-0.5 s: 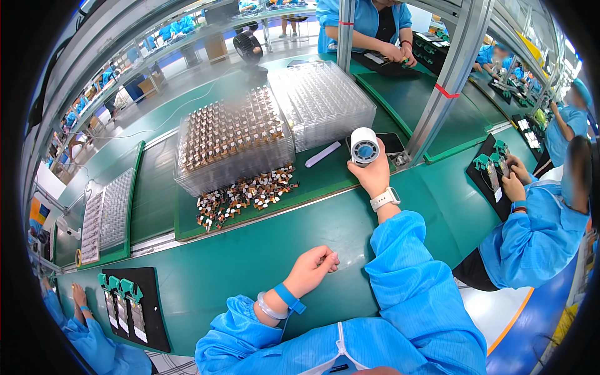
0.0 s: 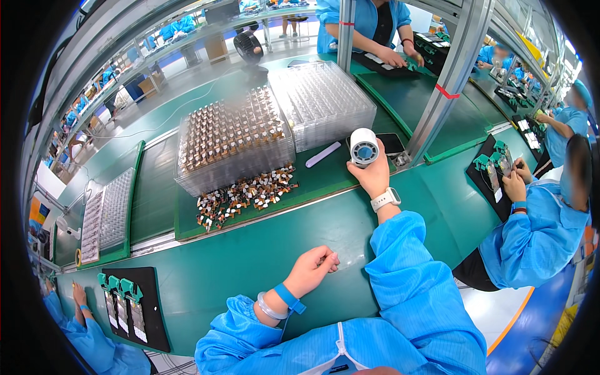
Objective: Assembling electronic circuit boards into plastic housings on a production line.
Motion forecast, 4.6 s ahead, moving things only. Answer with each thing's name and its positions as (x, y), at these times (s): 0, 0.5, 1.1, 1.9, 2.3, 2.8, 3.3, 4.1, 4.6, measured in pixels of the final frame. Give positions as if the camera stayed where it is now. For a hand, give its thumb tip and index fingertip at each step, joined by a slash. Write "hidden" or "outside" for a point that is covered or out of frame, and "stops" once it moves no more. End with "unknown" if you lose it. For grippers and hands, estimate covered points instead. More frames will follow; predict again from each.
black foam tray: (134, 307) (134, 307) (134, 307) (134, 307) (134, 306) (137, 303) (204, 299) (293, 276) (292, 277)
right hand: (351, 164)/(370, 139) (350, 164)/(370, 139) (361, 167)/(387, 130) (514, 226)/(477, 307) (425, 346)/(447, 335) (452, 326)/(449, 322) (449, 331)/(456, 316) (530, 279)/(478, 335) (521, 294)/(460, 324)

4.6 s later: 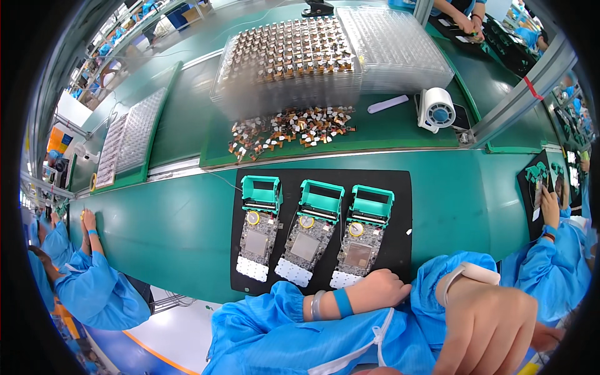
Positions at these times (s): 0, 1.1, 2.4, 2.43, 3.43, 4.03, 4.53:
circuit board with green housing: (308, 233) (308, 233) (308, 233) (308, 233) (308, 233) (315, 234) (315, 222)
small flex cable component: hidden (347, 126) (367, 218) (368, 218) (369, 223) hidden hidden
small flex cable component: hidden hidden hidden hidden hidden (341, 125) (329, 163)
left hand: (397, 299)/(395, 293) (363, 250)/(349, 234) (367, 237)/(358, 222) (367, 237)/(358, 222) (363, 236)/(355, 222) (315, 240)/(294, 226) (316, 223)/(307, 207)

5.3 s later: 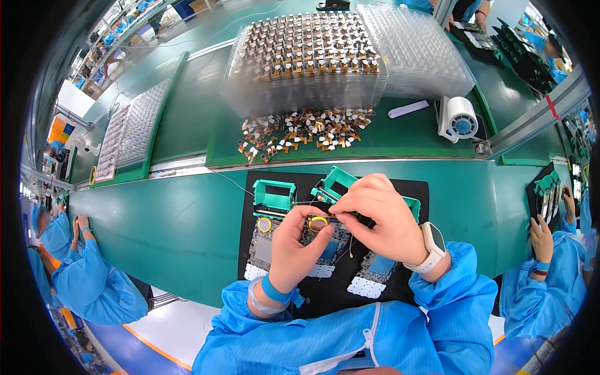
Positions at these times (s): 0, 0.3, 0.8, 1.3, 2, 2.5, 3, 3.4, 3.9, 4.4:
circuit board with green housing: (326, 228) (325, 231) (328, 229) (339, 247) stops
circuit board with green housing: (267, 230) (267, 230) (267, 230) (267, 230) (275, 230) (277, 231) (279, 231) (278, 237) (276, 231) (294, 232)
small flex cable component: hidden hidden hidden (332, 146) (268, 214) (274, 218) (275, 219) (277, 223) (274, 221) hidden
left hand: (332, 230)/(324, 214) (331, 226)/(323, 215) (330, 226)/(322, 214) (321, 238)/(313, 225) (278, 233)/(264, 215) (282, 232)/(271, 217) (282, 233)/(270, 218) (279, 230)/(266, 219) (273, 228)/(260, 216) (259, 228)/(255, 232)
right hand: (344, 219)/(338, 213) (343, 223)/(335, 209) (342, 211)/(337, 195) (340, 148)/(339, 146) (281, 216)/(276, 209) (286, 218)/(278, 212) (286, 218)/(279, 213) (288, 229)/(275, 214) (288, 228)/(276, 213) (352, 285)/(345, 268)

